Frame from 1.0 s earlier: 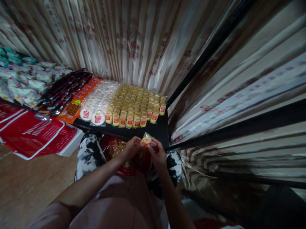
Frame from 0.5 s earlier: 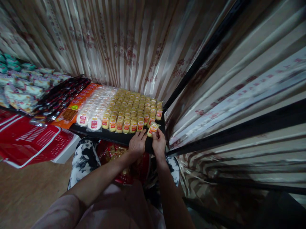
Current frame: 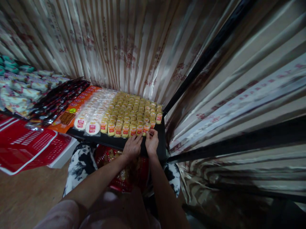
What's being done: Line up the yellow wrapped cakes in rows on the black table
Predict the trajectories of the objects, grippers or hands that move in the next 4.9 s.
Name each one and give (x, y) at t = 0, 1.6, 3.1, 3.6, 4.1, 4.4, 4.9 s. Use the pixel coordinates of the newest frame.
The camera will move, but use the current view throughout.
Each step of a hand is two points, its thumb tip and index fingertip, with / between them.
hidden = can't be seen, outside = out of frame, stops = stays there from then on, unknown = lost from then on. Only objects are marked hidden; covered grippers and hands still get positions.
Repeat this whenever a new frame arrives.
yellow wrapped cake: hidden hidden hidden hidden (127, 159) (138, 153) (147, 135)
right hand: (148, 132)/(150, 130) (153, 129)/(154, 126) (132, 162)/(129, 162) (131, 161)/(126, 157) (131, 166)/(130, 161) (140, 162)/(140, 158) (147, 138)/(151, 137)

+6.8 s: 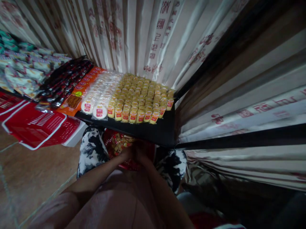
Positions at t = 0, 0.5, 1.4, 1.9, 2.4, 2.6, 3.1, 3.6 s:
yellow wrapped cake: hidden hidden (129, 145) (137, 143) (143, 139) (143, 137) (155, 130) (148, 120)

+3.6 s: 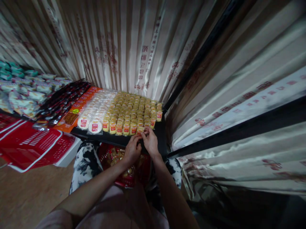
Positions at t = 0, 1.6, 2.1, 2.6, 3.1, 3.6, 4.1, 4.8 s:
yellow wrapped cake: hidden hidden hidden (136, 157) (150, 144) (155, 128) (152, 126) (153, 126)

